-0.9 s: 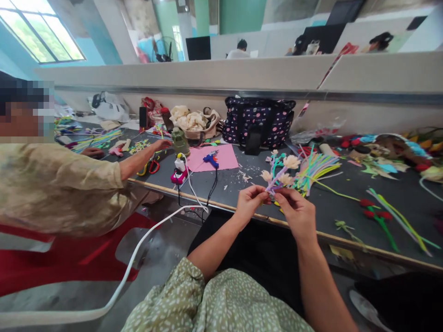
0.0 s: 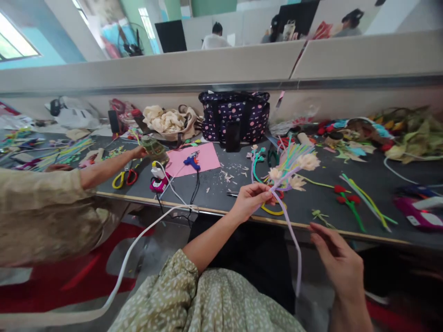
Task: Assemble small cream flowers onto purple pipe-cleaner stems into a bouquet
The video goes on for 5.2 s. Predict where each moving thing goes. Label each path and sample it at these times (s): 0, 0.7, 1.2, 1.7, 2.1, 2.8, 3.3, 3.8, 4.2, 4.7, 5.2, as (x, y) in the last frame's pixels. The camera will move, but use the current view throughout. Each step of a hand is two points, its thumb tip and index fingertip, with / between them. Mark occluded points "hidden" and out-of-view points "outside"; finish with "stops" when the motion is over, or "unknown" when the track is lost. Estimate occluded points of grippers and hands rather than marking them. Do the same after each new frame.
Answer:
cream flower bunch on purple pipe-cleaner stems: (276, 186) (252, 167) (257, 163) (255, 125) (231, 81) (267, 45) (267, 39) (288, 35) (304, 23) (320, 26) (359, 44)
left hand: (295, 193)/(295, 193) (269, 170)/(270, 172) (270, 164)/(270, 168) (273, 119)/(273, 127) (254, 62)/(256, 77) outside/(301, 39) outside/(306, 26) outside/(330, 26) outside/(349, 14) outside/(368, 11) outside/(422, 29)
right hand: (335, 236)/(335, 225) (287, 201)/(283, 197) (286, 207)/(280, 205) (295, 142)/(290, 145) (262, 72)/(262, 82) (306, 34)/(303, 45) (310, 20)/(306, 33) (338, 3)/(330, 23) outside/(350, 16) outside/(367, 13) outside/(424, 24)

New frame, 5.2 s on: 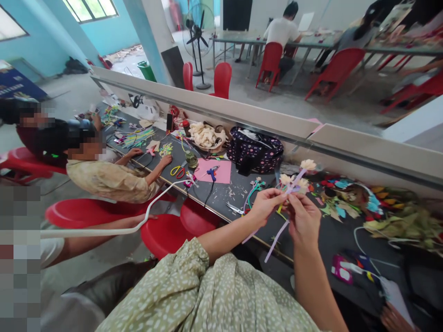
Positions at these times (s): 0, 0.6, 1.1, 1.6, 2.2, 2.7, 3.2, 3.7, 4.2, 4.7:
cream flower bunch on purple pipe-cleaner stems: (289, 192) (305, 208) (309, 210) (283, 199) (278, 189) (288, 191) (285, 190) (288, 192) (276, 191) (272, 188)
left hand: (312, 196)/(308, 198) (335, 215)/(329, 214) (343, 219)/(334, 218) (307, 202)/(302, 202) (297, 192)/(295, 195) (309, 191)/(305, 194) (307, 190)/(303, 193) (310, 195)/(305, 198) (297, 193)/(294, 196) (293, 189)/(290, 192)
right hand: (313, 195)/(313, 195) (333, 213)/(332, 209) (338, 216)/(337, 213) (306, 200)/(307, 198) (297, 193)/(299, 190) (308, 191)/(310, 190) (306, 190)/(307, 188) (309, 195)/(309, 194) (298, 192)/(298, 193) (294, 190)/(293, 191)

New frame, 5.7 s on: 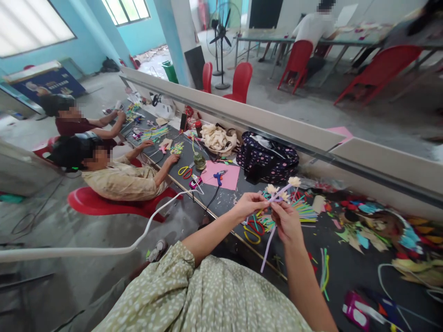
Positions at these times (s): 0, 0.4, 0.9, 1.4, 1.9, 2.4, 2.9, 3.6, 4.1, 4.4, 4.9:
cream flower bunch on purple pipe-cleaner stems: (273, 198) (269, 181) (246, 167) (244, 170) (237, 165) (233, 170) (231, 176) (216, 175) (212, 173) (210, 165) (203, 165)
left hand: (295, 203)/(290, 205) (284, 190)/(283, 193) (253, 176)/(254, 181) (249, 185)/(250, 187) (242, 178)/(242, 181) (237, 184)/(239, 187) (233, 191)/(236, 192) (215, 187)/(220, 190) (210, 186)/(215, 190) (207, 177)/(212, 181) (201, 175)/(206, 180)
right hand: (295, 203)/(294, 203) (286, 191)/(288, 191) (257, 178)/(260, 179) (252, 183)/(255, 186) (242, 176)/(244, 179) (238, 183)/(241, 185) (235, 189)/(238, 192) (221, 189)/(225, 191) (216, 186)/(221, 189) (213, 178)/(217, 182) (206, 176)/(212, 180)

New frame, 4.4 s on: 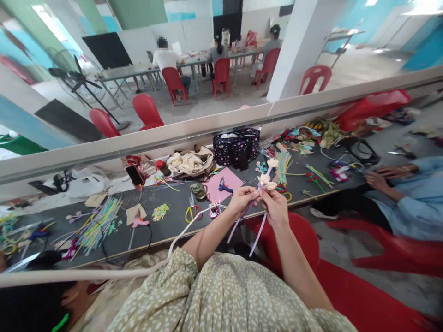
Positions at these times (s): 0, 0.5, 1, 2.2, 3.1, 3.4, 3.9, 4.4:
cream flower bunch on purple pipe-cleaner stems: (262, 186) (259, 191) (261, 195) (266, 196) (273, 181) (277, 174) (266, 158) (269, 148)
left hand: (284, 192)/(281, 195) (281, 195)/(279, 198) (284, 204)/(280, 206) (289, 204)/(286, 207) (292, 188)/(291, 192) (293, 184)/(292, 187) (282, 165)/(282, 168) (285, 150)/(285, 153)
right hand: (284, 190)/(284, 191) (281, 193)/(282, 194) (284, 202)/(285, 202) (289, 200)/(289, 199) (293, 186)/(294, 183) (294, 180)/(294, 179) (283, 162)/(283, 165) (286, 147)/(286, 151)

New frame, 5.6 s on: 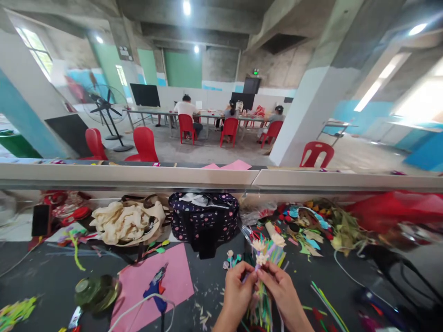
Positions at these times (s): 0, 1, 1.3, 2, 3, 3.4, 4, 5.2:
cream flower bunch on purple pipe-cleaner stems: (258, 266) outside outside outside outside outside outside outside
left hand: (280, 270)/(281, 277) outside outside outside outside outside outside outside
right hand: (281, 268)/(279, 266) outside outside outside outside outside outside outside

